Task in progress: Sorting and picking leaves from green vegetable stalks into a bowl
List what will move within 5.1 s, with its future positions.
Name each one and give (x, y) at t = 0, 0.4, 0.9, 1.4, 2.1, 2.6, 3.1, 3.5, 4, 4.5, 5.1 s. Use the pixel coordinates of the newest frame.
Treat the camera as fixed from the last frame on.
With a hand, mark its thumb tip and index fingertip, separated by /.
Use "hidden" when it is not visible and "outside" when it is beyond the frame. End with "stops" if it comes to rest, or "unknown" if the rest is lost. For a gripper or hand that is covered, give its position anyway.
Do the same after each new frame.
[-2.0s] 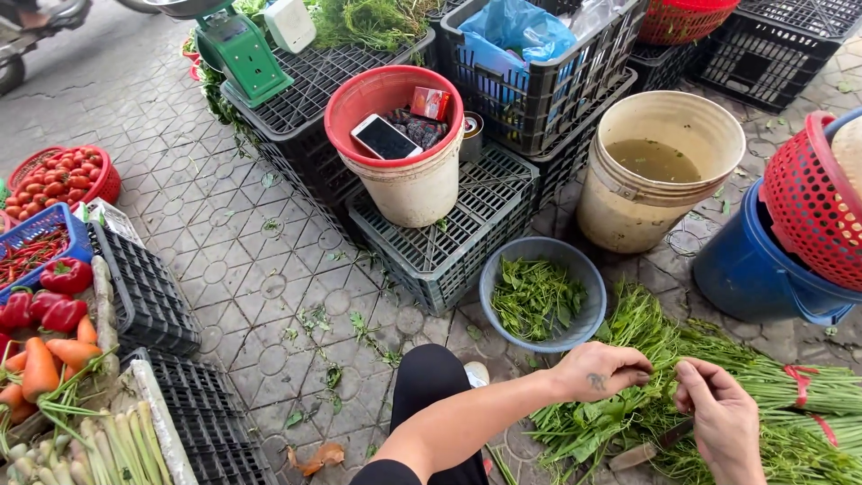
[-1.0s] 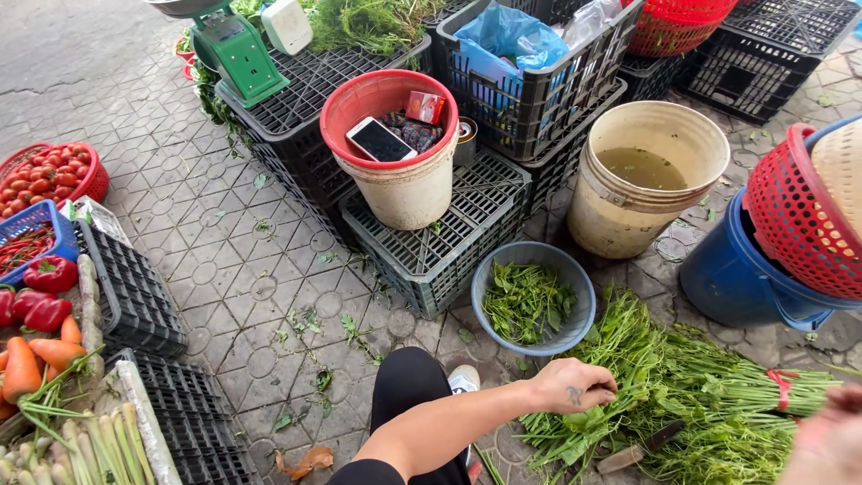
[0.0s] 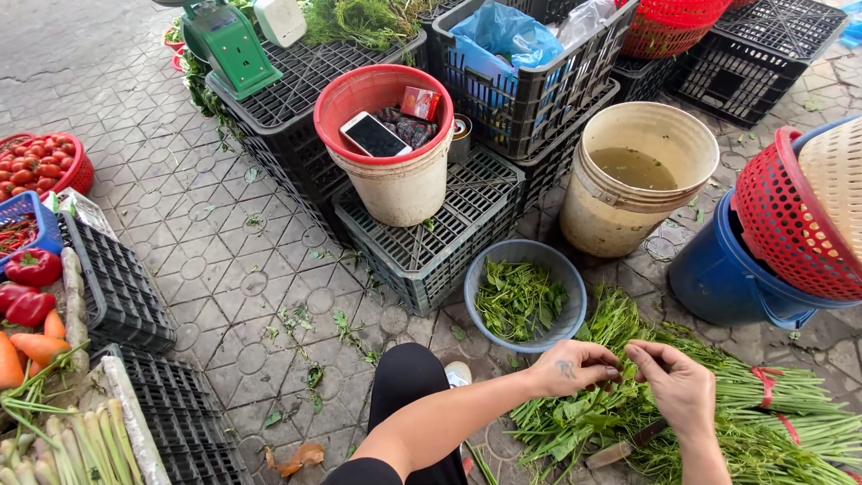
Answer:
thin green vegetable stalk: (622, 368) (608, 364) (575, 309) (612, 332) (637, 402) (650, 415) (645, 411) (651, 403) (656, 379) (611, 340) (640, 372)
left hand: (617, 373)/(623, 370) (610, 364)/(612, 367) (575, 303)/(579, 302) (611, 335)/(621, 335) (623, 404)/(625, 401) (635, 413)/(640, 416) (635, 408)/(646, 414) (617, 395)/(632, 387) (640, 382)/(650, 380) (622, 351)/(628, 361) (653, 385)/(658, 389)
right hand: (629, 351)/(631, 343) (612, 359)/(617, 352) (698, 416)/(700, 419) (724, 458)/(729, 417) (662, 411)/(664, 411) (668, 407)/(666, 406) (668, 390)/(660, 389) (677, 407)/(674, 406) (700, 393)/(686, 380) (687, 392)/(683, 381) (653, 402)/(662, 383)

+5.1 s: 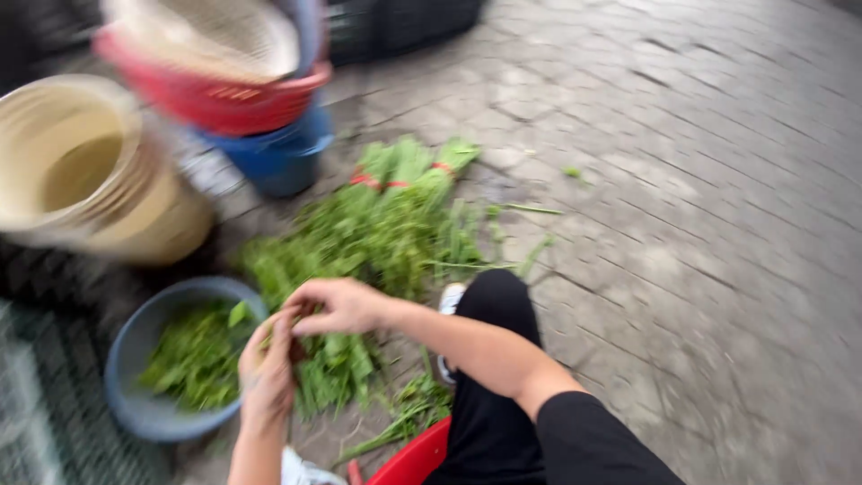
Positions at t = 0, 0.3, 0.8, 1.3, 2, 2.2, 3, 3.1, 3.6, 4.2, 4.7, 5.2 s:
thin green vegetable stalk: (269, 327) (310, 289) (309, 287) (301, 287) (294, 296) (301, 304) (319, 282) (321, 283) hidden hidden hidden hidden
leafy green vegetable shoot: hidden hidden hidden hidden hidden hidden hidden hidden hidden hidden (333, 341) (317, 311)
left hand: (287, 319)/(296, 312) (322, 307)/(320, 302) (335, 303)/(335, 298) (321, 307)/(324, 307) (308, 312)/(317, 310) (316, 317)/(320, 308) (346, 285)/(348, 287) (346, 284)/(349, 284) (418, 357)/(404, 333) (407, 429)/(404, 422) (401, 466)/(404, 464) (368, 425)/(355, 413)
right hand: (297, 332)/(288, 310) (349, 296)/(336, 282) (377, 279)/(369, 275) (363, 307)/(347, 279) (346, 291)/(342, 289) (350, 286)/(351, 285) (404, 217)/(401, 210) (405, 216)/(404, 211) (429, 284)/(427, 269) (364, 333)/(364, 335) (338, 375)/(343, 383) (337, 325)/(339, 330)

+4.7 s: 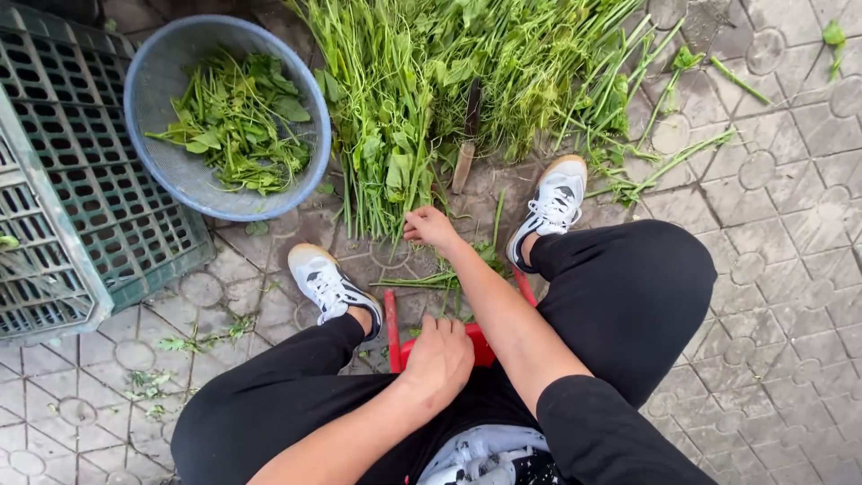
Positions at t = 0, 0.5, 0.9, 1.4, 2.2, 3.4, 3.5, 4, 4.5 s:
leafy green vegetable shoot: (408, 172) (412, 147) (525, 61) (490, 189) (595, 111) (369, 213) (375, 200) (404, 222) (447, 228)
left hand: (460, 356)/(460, 348) (441, 314)/(430, 294) (440, 250)/(423, 232) (503, 235)/(489, 200) (488, 212)/(491, 180) (389, 202)/(406, 205) (390, 201)/(413, 199) (407, 223)/(441, 212) (445, 258)/(481, 243)
right hand: (406, 215)/(407, 225) (434, 180)/(433, 183) (584, 185)/(577, 166) (563, 261)/(548, 248) (610, 193)/(587, 177) (517, 192)/(504, 189) (533, 183)/(522, 178) outside (501, 227)/(491, 144)

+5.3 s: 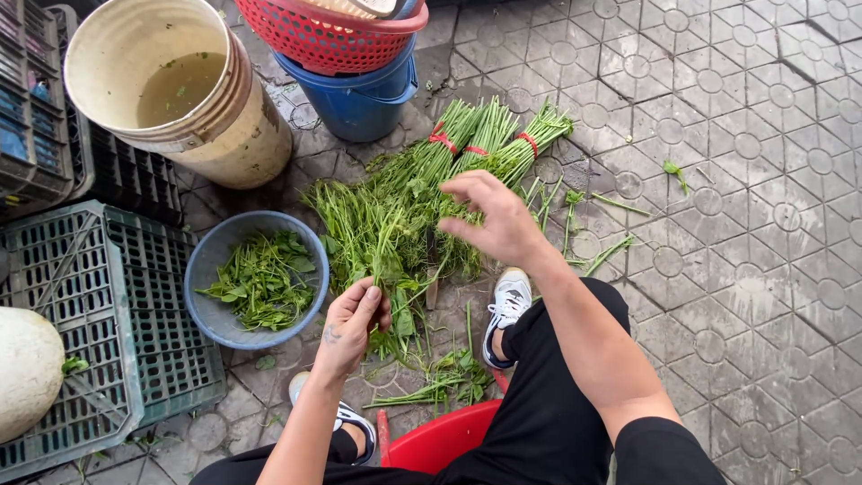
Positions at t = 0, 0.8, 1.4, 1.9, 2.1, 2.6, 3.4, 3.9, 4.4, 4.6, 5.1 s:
leafy green vegetable shoot: (377, 276) (411, 297) (419, 295) (397, 314) (388, 334) (377, 312) (391, 278) (369, 286) stops
left hand: (375, 290)/(391, 289) (415, 302)/(409, 319) (428, 303)/(415, 317) (402, 324)/(402, 328) (395, 336)/(396, 332) (376, 319)/(381, 323) (382, 275)/(404, 282) (361, 280)/(379, 294) stops
right hand: (439, 227)/(436, 193) (430, 289)/(435, 282) (434, 299)/(435, 296) (418, 318)/(424, 315) (410, 348)/(429, 335) (466, 253)/(461, 274) (394, 259)/(392, 258) (412, 189)/(429, 206) (404, 191)/(407, 215) (391, 207)/(401, 221) (408, 204)/(413, 206)

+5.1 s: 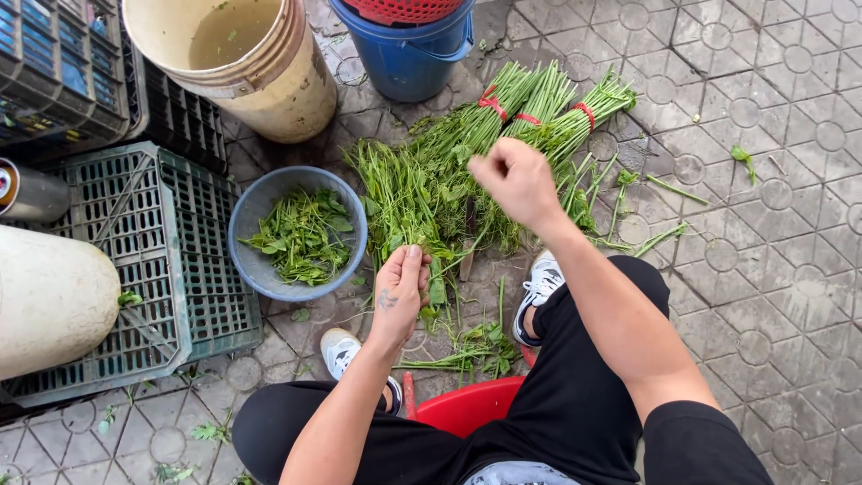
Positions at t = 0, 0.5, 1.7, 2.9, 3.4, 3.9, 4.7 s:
leafy green vegetable shoot: (423, 251) (431, 253) (429, 244) (410, 254) (370, 262) (367, 259) (400, 246)
left hand: (413, 246)/(429, 260) (418, 246)/(434, 261) (430, 250)/(437, 249) (412, 262)/(411, 259) (395, 260)/(398, 255) (393, 259)/(393, 255) (410, 257)/(402, 256)
right hand: (475, 168)/(480, 171) (475, 156)/(483, 189) (449, 220)/(439, 209) (504, 151)/(505, 147) (433, 237)/(437, 231) (433, 240)/(441, 237) (420, 218)/(417, 217)

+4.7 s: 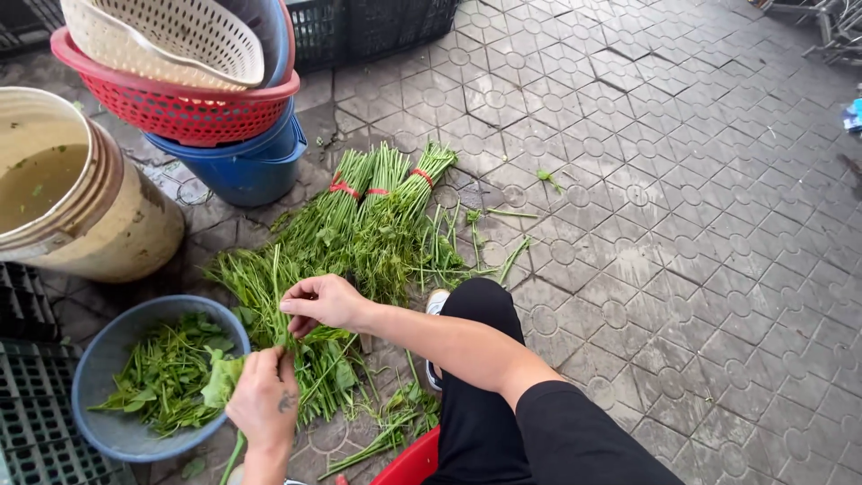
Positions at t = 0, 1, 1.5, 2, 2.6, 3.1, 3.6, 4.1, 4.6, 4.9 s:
leafy green vegetable shoot: (273, 344) (252, 370) (278, 367) (252, 342) (189, 330) (237, 378) (257, 364) (267, 350) (256, 393) (260, 372)
left hand: (290, 350)/(282, 353) (267, 375)/(262, 378) (279, 365)/(284, 368) (260, 349)/(262, 345) (195, 359)/(194, 345) (272, 350)/(270, 345) (286, 353)/(280, 354) (277, 359)/(273, 348) (254, 382)/(259, 376) (252, 375)/(257, 366)
right hand: (283, 310)/(281, 310) (262, 335)/(264, 327) (268, 335)/(271, 335) (320, 355)/(326, 352) (373, 361)/(380, 364) (293, 343)/(284, 334) (302, 338)/(297, 334) (283, 318)/(273, 313) (241, 256)/(229, 238) (237, 349)/(210, 331)

